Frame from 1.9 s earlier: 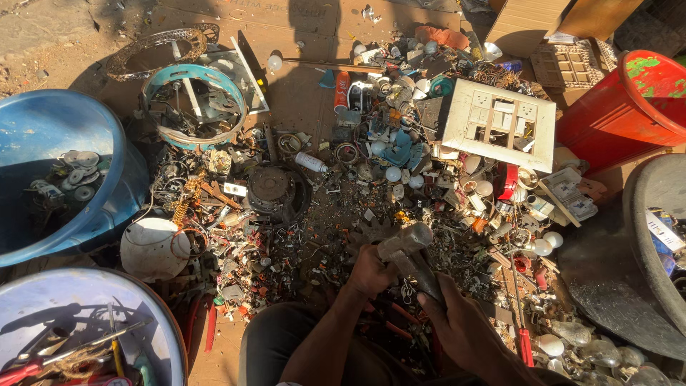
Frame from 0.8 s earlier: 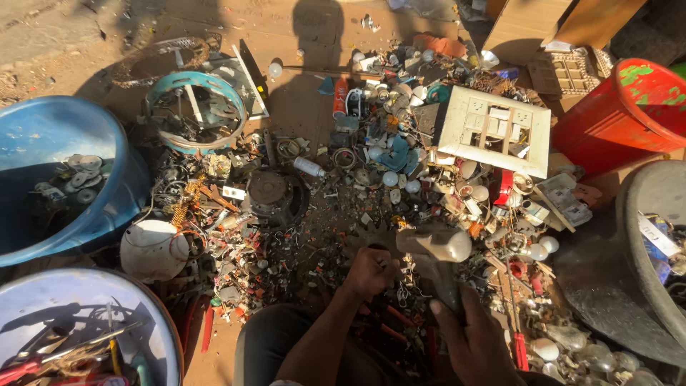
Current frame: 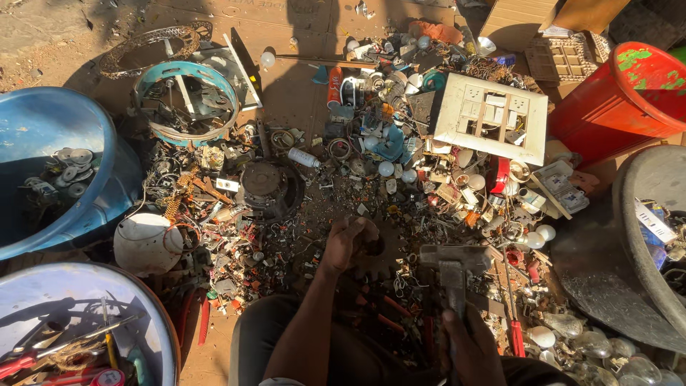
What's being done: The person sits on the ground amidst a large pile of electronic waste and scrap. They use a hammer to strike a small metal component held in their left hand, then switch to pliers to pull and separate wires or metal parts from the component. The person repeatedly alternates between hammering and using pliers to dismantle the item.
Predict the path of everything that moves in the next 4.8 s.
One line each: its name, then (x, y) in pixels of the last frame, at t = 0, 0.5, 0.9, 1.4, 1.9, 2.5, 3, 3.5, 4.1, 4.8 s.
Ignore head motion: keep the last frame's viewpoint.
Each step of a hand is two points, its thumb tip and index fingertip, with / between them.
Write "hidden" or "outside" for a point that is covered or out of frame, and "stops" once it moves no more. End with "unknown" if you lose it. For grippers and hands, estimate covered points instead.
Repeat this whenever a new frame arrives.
steel hammer: (453, 281) (423, 304) (446, 285) (532, 357) (505, 338) (413, 265) (405, 266) (458, 285) (420, 300) (402, 327)
small metal component: (357, 236) (371, 248) (382, 255) (376, 253) (376, 253) (373, 250) (371, 250) (351, 235) (355, 234) (358, 256)
left hand: (360, 219)/(369, 232) (389, 240)/(370, 256) (395, 247)/(380, 259) (391, 246)/(373, 260) (389, 246)/(372, 260) (386, 247)/(387, 249) (389, 253)/(389, 249) (349, 213)/(353, 236) (364, 219)/(363, 241) (333, 238)/(350, 244)
right hand: (448, 308)/(442, 306) (420, 330)/(418, 326) (439, 316)/(451, 291) (490, 341)/(490, 319) (453, 310)/(466, 286) (415, 299)/(427, 283) (434, 286)/(455, 271) (450, 315)/(444, 310) (417, 322)/(414, 323) (402, 320)/(414, 294)

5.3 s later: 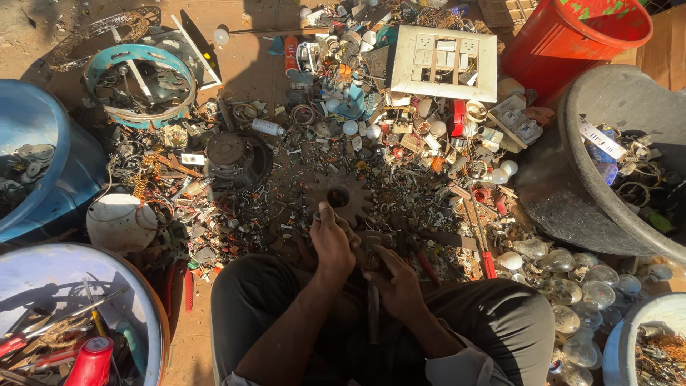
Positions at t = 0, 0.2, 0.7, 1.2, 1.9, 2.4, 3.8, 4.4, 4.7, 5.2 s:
steel hammer: (373, 285) (373, 285) (373, 285) (373, 285) (373, 285) (373, 285) (363, 212) (378, 224) (399, 234) (362, 226)
small metal component: (343, 227) (340, 234) (344, 229) (307, 190) (323, 196) (326, 197) (343, 217) (351, 218) stops
left hand: (320, 207)/(332, 224) (314, 212)/(328, 224) (327, 206)/(341, 226) (316, 183)/(320, 193) (328, 188)/(331, 200) (331, 190)/(333, 202) (364, 206)/(353, 214) (362, 209)/(356, 219) (363, 206)/(353, 224) (367, 215)/(356, 223)
right hand: (367, 275)/(373, 245) (370, 276)/(373, 250) (376, 273)/(381, 247) (335, 231)/(346, 209) (331, 222)/(343, 206) (334, 222)/(344, 206) (370, 245)/(380, 219) (387, 247)/(399, 218) (392, 250)/(407, 223) (388, 255)/(399, 224)

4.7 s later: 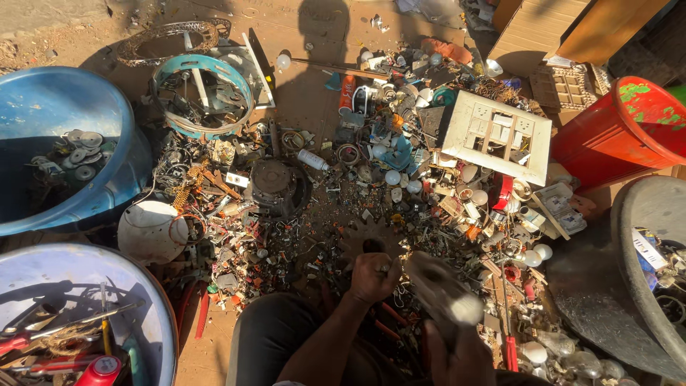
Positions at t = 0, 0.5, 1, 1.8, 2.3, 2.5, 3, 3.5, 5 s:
steel hammer: (445, 305) (408, 288) (413, 288) (446, 287) (423, 297) (464, 307) (485, 280) (452, 278) (395, 336)
small metal component: (383, 270) (380, 273) (381, 275) (353, 232) (372, 241) (387, 257) (388, 260) (384, 260) (387, 316)
left hand: (398, 259)/(384, 275) (400, 268)/(387, 273) (405, 275)/(388, 275) (366, 227)/(358, 245) (385, 233)/(373, 252) (403, 250)/(388, 260) (404, 252)/(389, 261) (399, 257)/(382, 267) (353, 254)/(350, 261)
right hand: (430, 317)/(447, 289) (426, 321)/(440, 291) (416, 322)/(431, 297) (441, 316)/(439, 304) (418, 318)/(423, 308) (453, 341)/(466, 314) (471, 316)/(490, 281) (449, 316)/(462, 290) (407, 313)/(389, 304)

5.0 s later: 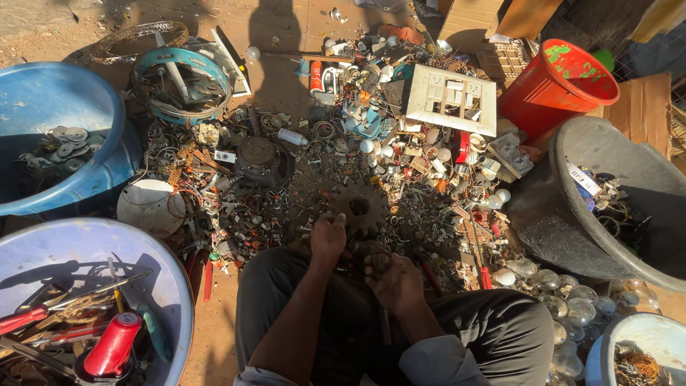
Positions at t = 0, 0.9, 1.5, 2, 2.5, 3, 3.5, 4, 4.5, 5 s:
small metal component: (376, 261) (362, 189) (359, 197) (355, 203) (343, 207) (356, 194) (353, 202) (374, 217) (373, 227) (371, 230)
left hand: (341, 215)/(339, 223) (307, 191)/(307, 192) (322, 194)/(323, 195) (331, 199)/(330, 200) (338, 199)/(341, 203) (318, 194)/(318, 194) (349, 192)/(356, 192) (365, 209)/(382, 203) (362, 207)/(383, 217) (364, 212)/(381, 220)
right hand: (393, 255)/(377, 251) (352, 204)/(364, 187) (353, 206)/(361, 198) (352, 206)/(354, 196) (345, 207)/(354, 191) (353, 207)/(358, 191) (359, 214)/(364, 190) (373, 233)/(380, 215) (381, 241)/(391, 221) (369, 243)/(377, 225)

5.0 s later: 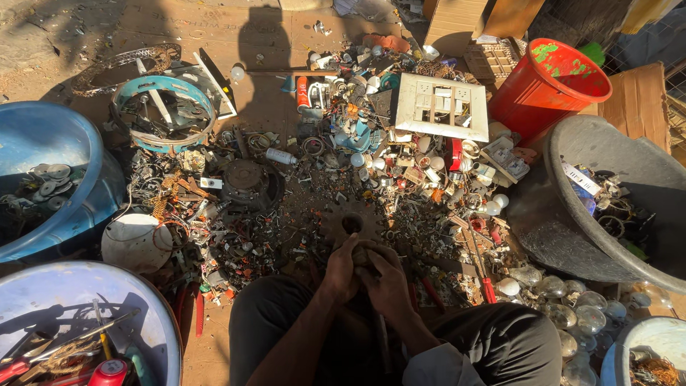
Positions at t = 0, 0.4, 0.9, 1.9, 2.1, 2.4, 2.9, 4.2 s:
small metal component: (361, 255) (320, 243) (325, 236) (309, 237) (308, 240) (304, 235) (316, 236) (338, 242)
red-handled pliers with pink collars: hidden hidden hidden (350, 289) (346, 282) (357, 293) (371, 302) (361, 307)
left hand: (353, 237)/(370, 244) (300, 226)/(317, 235) (304, 213)/(330, 217) (303, 220)/(318, 215) (300, 225)/(316, 222) (289, 215)/(309, 228) (286, 212)/(320, 231) (335, 230)/(348, 250)
right hand: (360, 270)/(367, 249) (389, 289)/(391, 285) (354, 287)/(351, 275) (369, 303)/(374, 296) (343, 297)/(358, 297) (362, 305)/(373, 305) (385, 331)/(369, 302) (380, 341)/(349, 312)

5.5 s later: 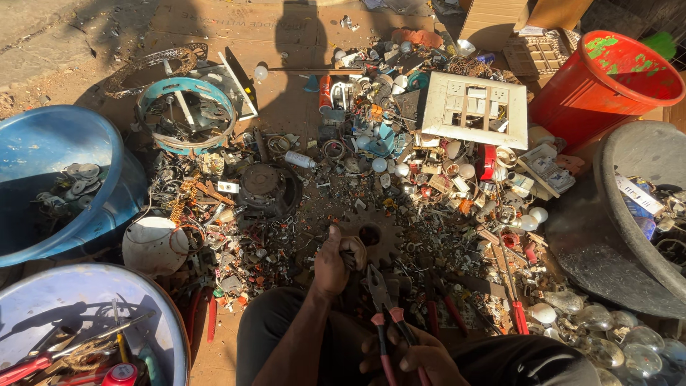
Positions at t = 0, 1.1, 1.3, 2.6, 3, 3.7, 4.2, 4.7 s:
small metal component: (348, 255) (353, 265) (328, 245) (350, 248) (346, 248) (348, 253) (348, 256) (355, 259)
red-handled pliers with pink collars: (387, 316) (372, 331) (381, 353) (392, 298) (379, 303) (375, 315) (377, 317) (381, 315)
left hand: (330, 229)/(355, 260) (339, 234)/(360, 273) (294, 214)/(324, 251) (345, 225)/(362, 227) (323, 217)/(359, 241) (342, 223)/(360, 257) (344, 226)/(357, 260) (366, 235)/(372, 267)
right hand: (407, 357)/(375, 320) (394, 375)/(364, 341) (403, 377)/(376, 342) (382, 318)/(378, 295) (388, 340)/(374, 319) (402, 352)/(370, 328) (400, 353)/(393, 343) (405, 350)/(387, 335)

